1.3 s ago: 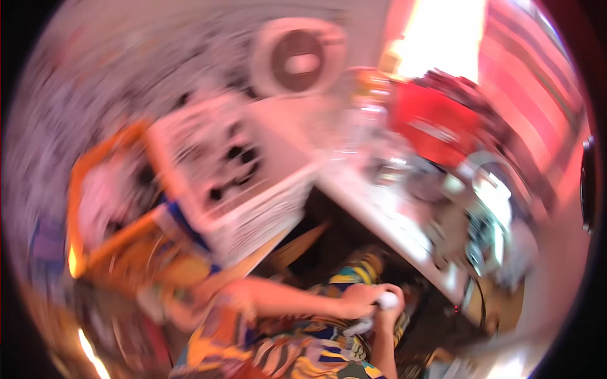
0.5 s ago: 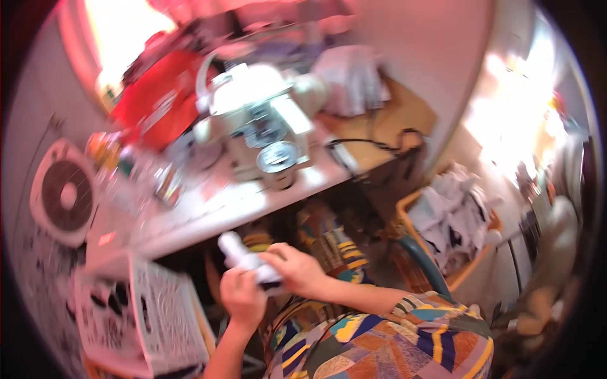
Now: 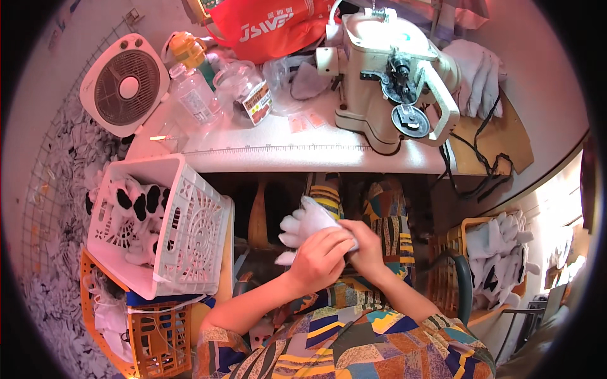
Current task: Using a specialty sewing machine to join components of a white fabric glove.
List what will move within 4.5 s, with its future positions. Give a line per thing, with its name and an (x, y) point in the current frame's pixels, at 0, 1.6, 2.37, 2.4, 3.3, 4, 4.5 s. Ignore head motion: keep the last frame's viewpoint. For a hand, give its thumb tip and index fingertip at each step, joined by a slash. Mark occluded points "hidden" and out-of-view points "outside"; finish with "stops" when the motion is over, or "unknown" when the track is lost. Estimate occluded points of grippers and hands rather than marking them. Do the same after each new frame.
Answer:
white fabric glove: (309, 227) (343, 228) stops
left hand: (339, 253)/(352, 241) (247, 107)/(247, 104) (255, 157)/(255, 158) (274, 169)/(274, 171) (297, 233)/(295, 232) (309, 238)/(306, 238) (316, 238)/(312, 238)
right hand: (351, 241)/(344, 222) (370, 242)/(372, 234) (369, 221)/(370, 219) (370, 221)/(372, 219) (393, 221)/(398, 224) (392, 213)/(396, 208) (389, 210)/(393, 201)

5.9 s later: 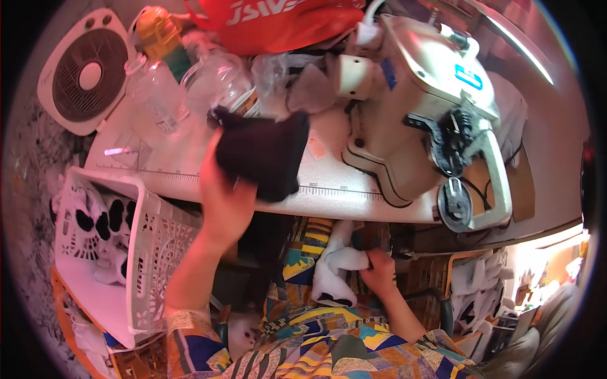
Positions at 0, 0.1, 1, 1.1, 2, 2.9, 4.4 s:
black knit cuff: hidden (315, 122) (357, 261) (368, 259) (379, 255) (368, 263) (366, 269)
bunch of black knit cuffs: (261, 152) (290, 132) (287, 122) stops
left hand: (253, 164)/(247, 132) (290, 137)/(288, 126) (330, 236)/(343, 229) (339, 234)/(357, 235) (345, 233)/(355, 222) (355, 247)/(353, 228) (353, 253)/(356, 236)
right hand: (361, 261)/(364, 255) (360, 262)/(363, 256) (375, 255)/(378, 234) (378, 252)/(386, 234) (372, 292)/(391, 256) (369, 290)/(380, 285) (367, 300)/(378, 288)

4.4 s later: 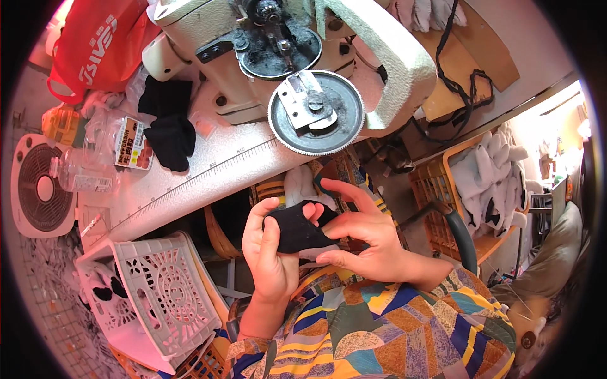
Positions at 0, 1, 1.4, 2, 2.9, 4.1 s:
white fabric glove: (302, 185) (310, 214) (324, 239) (324, 251) (338, 253) (322, 194)
black knit cuff: (299, 227) (362, 200) (359, 213) (361, 201) (332, 247) (317, 217)
left hand: (269, 219)/(275, 195) (303, 232)/(306, 226) (300, 210)/(299, 194) (296, 280)/(293, 254) (312, 304)/(293, 288) (315, 263)/(302, 262)
right hand: (319, 261)/(328, 243) (351, 277)/(342, 206) (332, 241)/(302, 208) (325, 252)/(287, 194) (354, 243)/(344, 237) (356, 246)/(374, 236)

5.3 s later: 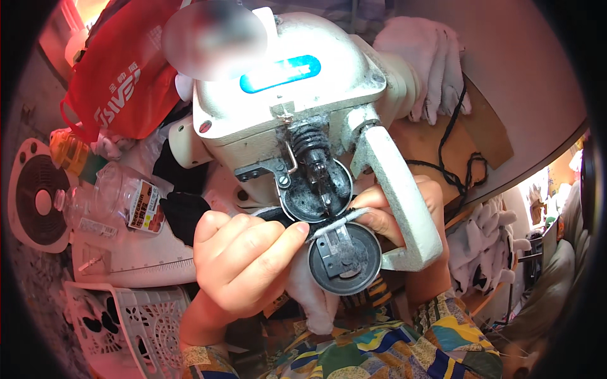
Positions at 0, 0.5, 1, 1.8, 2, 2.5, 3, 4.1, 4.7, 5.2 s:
white fabric glove: (311, 284) (315, 291) (302, 273) (313, 275) (306, 277) (302, 277) (304, 294) (306, 301) (310, 286) (311, 287)
black knit cuff: (285, 218) (291, 226) (285, 239) (299, 231) (294, 237) (291, 225) (294, 237) (306, 228) (288, 225) (289, 225)
left hand: (284, 237)/(301, 227) (281, 250)/(288, 236) (267, 293)/(255, 281) (289, 256)/(274, 254) (279, 275)/(269, 269) (266, 252)/(259, 249) (276, 282)/(266, 268) (288, 243)/(290, 244) (266, 255)/(255, 251) (265, 248)/(261, 253)
right hand: (352, 226)/(352, 207) (418, 233)/(437, 211) (317, 292)/(320, 274) (341, 277)/(358, 238) (336, 282)/(350, 238) (341, 277)/(357, 234) (303, 307)/(315, 256) (317, 295)/(316, 255) (326, 302)/(307, 280) (316, 285)/(308, 256)

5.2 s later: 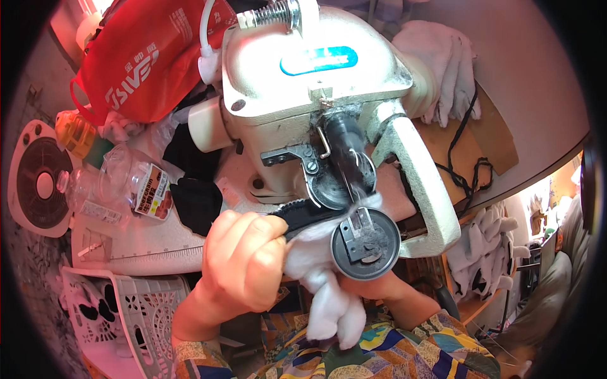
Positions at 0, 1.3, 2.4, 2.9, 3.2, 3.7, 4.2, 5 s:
white fabric glove: (322, 280) (315, 267) (320, 270) (321, 271) (326, 273) (316, 275) (328, 282) (334, 290)
black knit cuff: (303, 216) (299, 218) (310, 212) (311, 211) (322, 211) (290, 212) (299, 204) (287, 268)
left hand: (282, 237)/(282, 241) (274, 243)/(271, 236) (289, 235)/(291, 230) (295, 246)/(302, 224) (303, 224)/(312, 207) (280, 234)/(266, 231) (303, 226)/(306, 221) (312, 231)/(303, 227)
right hand: (324, 279)/(318, 249) (327, 279)/(318, 252) (346, 271)/(354, 233) (346, 267)/(364, 214) (350, 273)/(388, 210) (348, 275)/(370, 218) (382, 264)/(408, 204) (361, 235)/(354, 207)

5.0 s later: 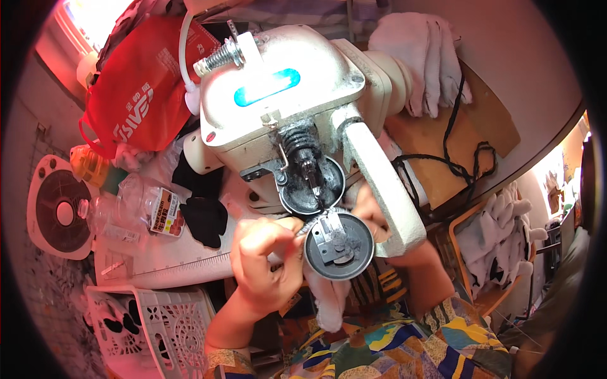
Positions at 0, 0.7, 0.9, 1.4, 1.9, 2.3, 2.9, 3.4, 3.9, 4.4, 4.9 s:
white fabric glove: (326, 289) (303, 283) (287, 289) (276, 307) (286, 297) (235, 299) (255, 267) (243, 285) (226, 290) (250, 291) (253, 303)
black knit cuff: (286, 271) (286, 307) (290, 312) (299, 309) (317, 287) (265, 294) (263, 294) (284, 308) (256, 308) (274, 310) (303, 325)
left hand: (301, 235)/(285, 232) (296, 304)/(285, 277) (293, 312)/(281, 284) (285, 314)/(278, 292) (271, 308)/(274, 288) (284, 324)/(255, 312) (255, 292)/(244, 285) (254, 300)/(269, 292) (238, 314)/(237, 294) (258, 320)/(231, 302) (291, 321)/(274, 317)
right hand: (353, 236)/(343, 209) (296, 334)/(300, 336) (293, 355)/(292, 344) (311, 291)/(312, 287) (312, 306)/(301, 293) (284, 312)/(285, 302) (269, 315)/(268, 293) (294, 273)/(274, 285) (291, 311)/(263, 288) (292, 293)/(289, 285) (299, 325)/(287, 299)

